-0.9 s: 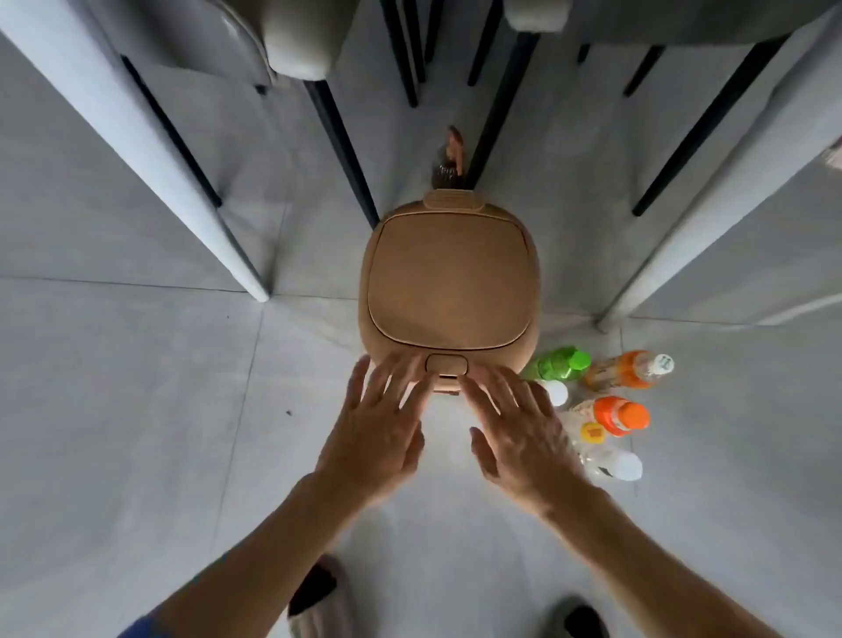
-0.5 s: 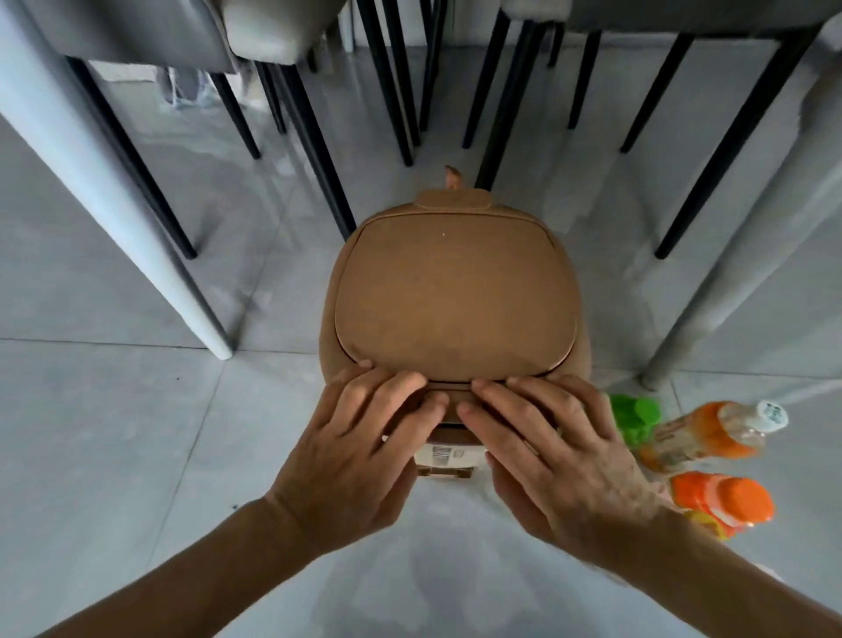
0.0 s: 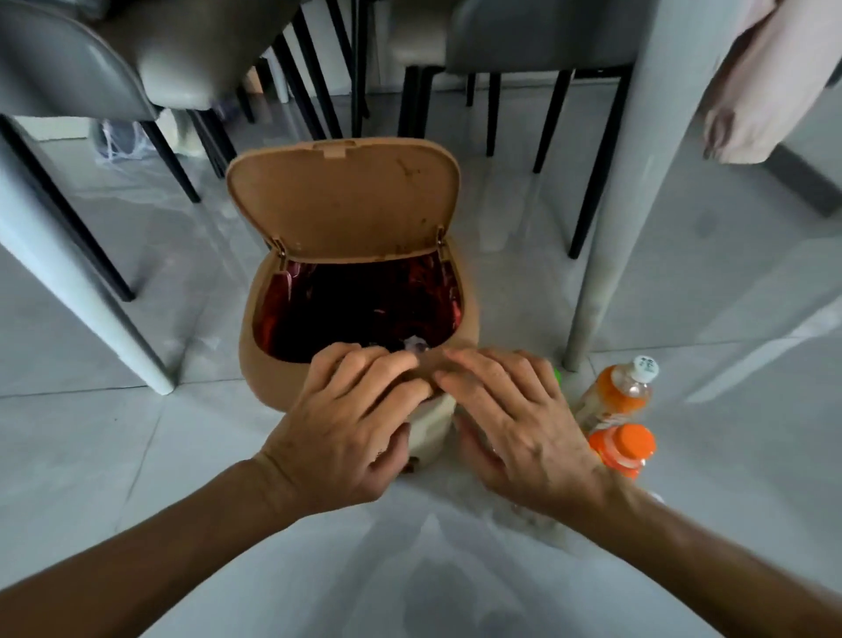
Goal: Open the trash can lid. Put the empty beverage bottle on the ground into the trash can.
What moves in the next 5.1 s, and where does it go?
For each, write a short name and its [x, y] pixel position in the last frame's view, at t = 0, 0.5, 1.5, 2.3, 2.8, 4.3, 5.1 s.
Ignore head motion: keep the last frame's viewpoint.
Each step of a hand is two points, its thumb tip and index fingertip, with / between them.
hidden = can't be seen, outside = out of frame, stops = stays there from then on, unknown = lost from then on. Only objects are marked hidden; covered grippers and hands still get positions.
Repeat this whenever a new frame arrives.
green bottle with green cap: [556, 379] [538, 404] [426, 206] [406, 306] [415, 297] stops
clear bottle with white cap and red-white label: [514, 444] [522, 465] [309, 276] [337, 346] [335, 300] stops
clear bottle with yellow cap: [568, 476] [568, 476] [568, 476] [568, 476] [585, 494] [312, 342] [317, 329]
orange-label bottle with white cap: [614, 393] [614, 393] [614, 393] [614, 393] [616, 393] [381, 321] [368, 312]
left hand: [400, 422]/[414, 384] [510, 435]/[537, 404] [338, 252]/[328, 198] [349, 301]/[351, 292] [617, 506]/[622, 462] [286, 319]/[305, 311] [608, 403]/[619, 378]
right hand: [461, 411]/[443, 369] [550, 402]/[527, 371] [468, 125]/[480, 60] [420, 269]/[404, 270] [630, 367]/[622, 335] [364, 297]/[376, 277] [621, 374]/[613, 357]

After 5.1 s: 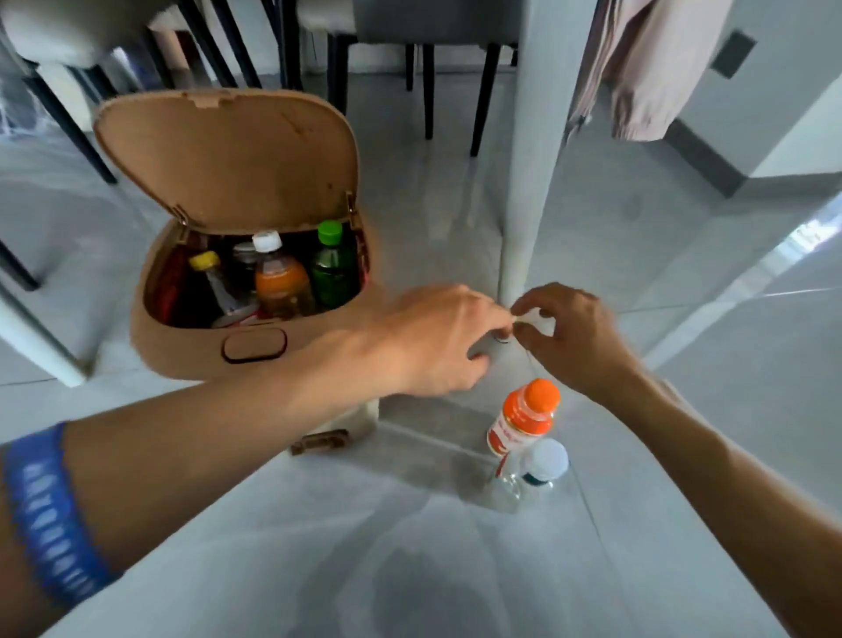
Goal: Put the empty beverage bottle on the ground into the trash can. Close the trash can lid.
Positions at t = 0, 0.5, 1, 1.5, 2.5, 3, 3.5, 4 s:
brown trash can lid: [234, 160] [234, 160] [234, 160] [234, 160] [234, 160] [234, 160] [215, 158] [243, 244]
orange-label bottle with white cap: [280, 281] [280, 281] [280, 281] [280, 281] [280, 281] [271, 286] [230, 273] hidden
white-label bottle with orange cap: [522, 420] [521, 411] [446, 171] [278, 160] [314, 296] [314, 302] [314, 302] hidden
clear water bottle with green neck band: [526, 475] [509, 474] [275, 64] [215, 284] [223, 315] [221, 323] hidden hidden
left hand: [496, 351]/[510, 329] [504, 464]/[518, 443] outside [228, 262]/[233, 217] [220, 281]/[236, 240] [258, 275]/[287, 238] [139, 175]/[129, 117] [223, 319]/[229, 297]
right hand: [520, 329]/[513, 314] [527, 410]/[519, 377] [451, 86]/[480, 42] [248, 46]/[287, 5] [309, 255]/[315, 241] [312, 221]/[302, 222] [250, 150]/[269, 77] [290, 310]/[304, 294]

